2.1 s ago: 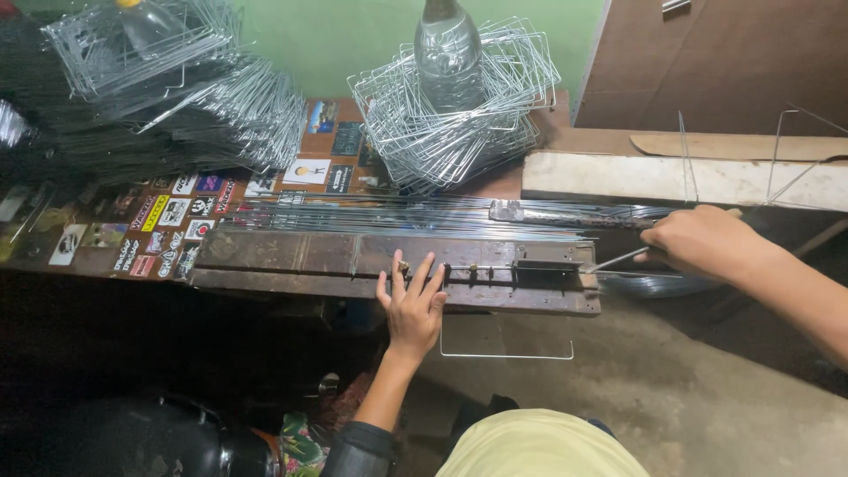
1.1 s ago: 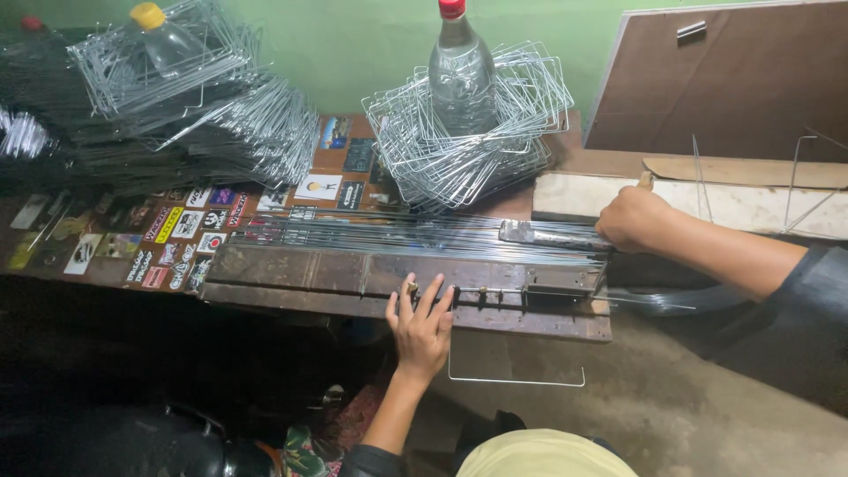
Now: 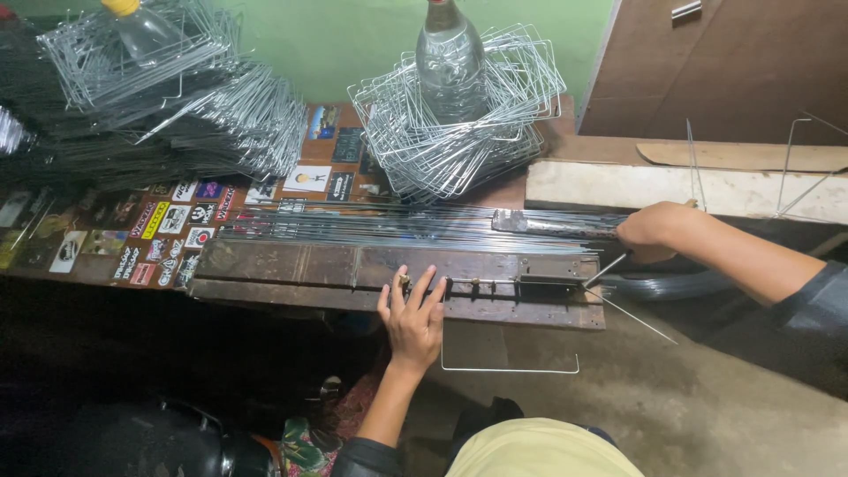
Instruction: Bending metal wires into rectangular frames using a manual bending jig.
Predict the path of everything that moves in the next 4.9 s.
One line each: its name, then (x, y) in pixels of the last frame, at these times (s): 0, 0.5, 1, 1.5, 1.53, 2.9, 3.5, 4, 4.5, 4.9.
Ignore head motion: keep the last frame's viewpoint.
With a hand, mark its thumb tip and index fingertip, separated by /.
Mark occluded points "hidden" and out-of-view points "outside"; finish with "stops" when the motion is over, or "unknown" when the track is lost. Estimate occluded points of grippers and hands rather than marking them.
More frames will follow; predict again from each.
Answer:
bent silver wire frame: (509, 370) (509, 366) (507, 362) (504, 360) (504, 361) (502, 375) (524, 367) (525, 371) (533, 409) (534, 412)
metal bending lever rod: (615, 262) (623, 274) (624, 283) (620, 293) (620, 293) (618, 315) (616, 338) (598, 332) (608, 286) (612, 278)
left hand: (441, 303)/(444, 280) (441, 301)/(445, 279) (441, 299)/(444, 278) (437, 298)/(441, 277) (438, 298)/(441, 277) (442, 304)/(445, 282) (439, 309)/(435, 283) (489, 341)/(493, 310) (496, 335)/(492, 296) (497, 338)/(493, 297)
right hand: (643, 254)/(652, 250) (651, 278)/(664, 274) (646, 293)/(661, 292) (639, 306)/(658, 311) (640, 307)/(658, 312) (610, 315)/(629, 326) (587, 348)/(602, 368) (589, 336)/(588, 324) (596, 289)/(597, 278) (596, 278)/(601, 277)

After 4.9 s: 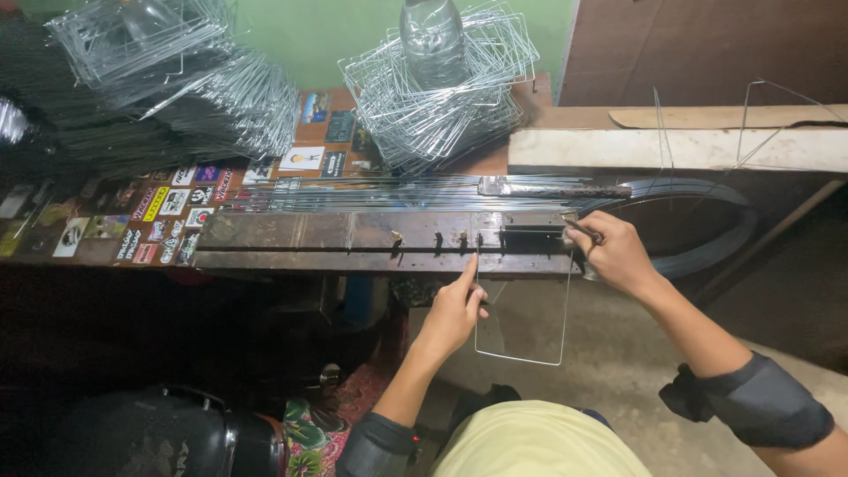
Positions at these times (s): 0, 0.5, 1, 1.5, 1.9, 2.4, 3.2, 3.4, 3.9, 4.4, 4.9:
metal bending lever rod: (583, 231) (574, 227) (571, 230) (572, 240) (571, 246) (559, 245) (593, 234) (610, 234) (593, 214) (581, 216) (577, 212)
left hand: (480, 291)/(476, 254) (472, 284)/(461, 251) (476, 270)/(472, 239) (480, 275)/(470, 236) (482, 275)/(471, 236) (480, 274)/(470, 236) (468, 274)/(466, 241) (466, 275)/(465, 240) (472, 276)/(471, 242) stops
right hand: (568, 231)/(574, 231) (564, 235)/(570, 232) (562, 235)/(569, 230) (560, 249)/(573, 227) (558, 262)/(558, 244) (548, 255)/(562, 229) (593, 248)/(596, 237) (626, 246)/(652, 237) (623, 196)/(618, 190) (599, 209)/(599, 193) (592, 196)/(586, 182)

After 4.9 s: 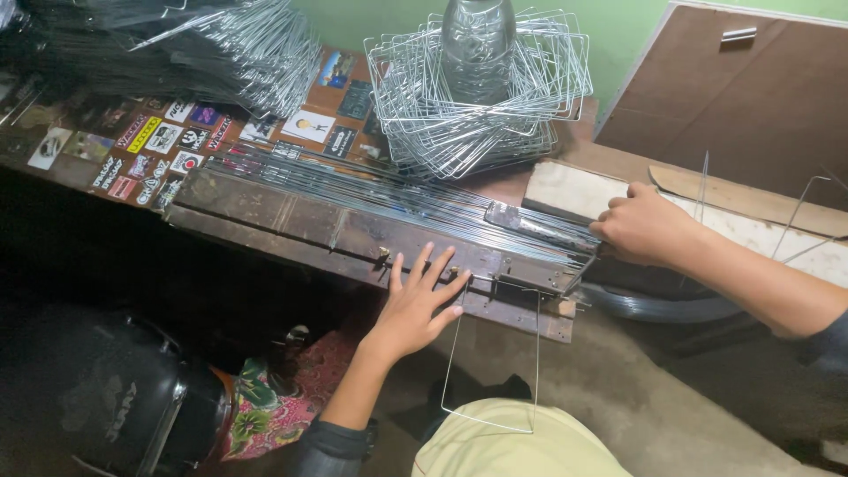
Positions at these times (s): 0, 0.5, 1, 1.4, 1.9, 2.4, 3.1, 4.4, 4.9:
bent silver wire frame: (488, 421) (486, 421) (485, 417) (480, 416) (473, 408) (468, 405) (465, 412) (474, 422) (483, 414)
metal bending lever rod: (587, 262) (578, 260) (592, 274) (605, 291) (605, 314) (596, 331) (541, 352) (599, 374) (580, 375)
left hand: (458, 313)/(467, 274) (457, 314)/(467, 275) (456, 323)/(469, 272) (455, 322)/(468, 271) (452, 316)/(468, 269) (453, 312)/(466, 268) (449, 318)/(463, 275) (447, 328)/(466, 293) (435, 305)/(442, 265)
right hand: (608, 251)/(607, 234) (597, 229)/(601, 230) (623, 259)/(625, 254) (637, 296)/(652, 295) (626, 337)/(640, 340) (612, 360)/(624, 376) (526, 358)/(538, 372) (558, 374)/(544, 374) (540, 373)/(540, 342)

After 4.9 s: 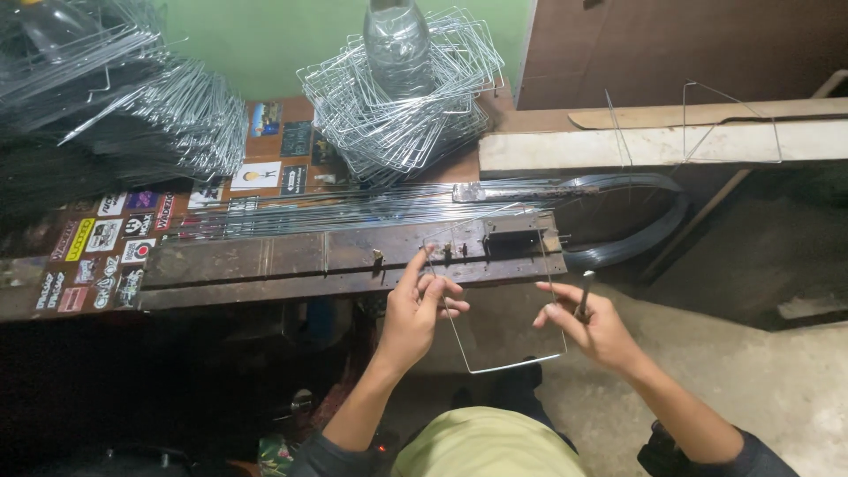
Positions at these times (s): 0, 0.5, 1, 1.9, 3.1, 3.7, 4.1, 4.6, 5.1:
bent silver wire frame: (517, 364) (509, 354) (511, 361) (510, 330) (511, 344) (502, 343) (497, 338) (488, 317) (467, 318)
metal bending lever rod: (583, 299) (586, 305) (556, 303) (571, 264) (572, 271) (562, 268) (559, 267) (549, 264) (598, 238)
left hand: (440, 280)/(433, 246) (438, 270)/(422, 229) (469, 287)/(475, 245) (445, 255)/(431, 213) (422, 261)/(410, 231) (421, 260)/(408, 225) (418, 261)/(418, 238) (401, 260)/(397, 239) (390, 265)/(401, 261)
right hand: (550, 312)/(539, 287) (551, 316)/(538, 286) (533, 313)/(517, 291) (539, 280)/(525, 264) (538, 282)/(527, 270) (532, 286)/(520, 269) (528, 285)/(519, 268) (528, 291)/(520, 276) (563, 261)/(557, 253)

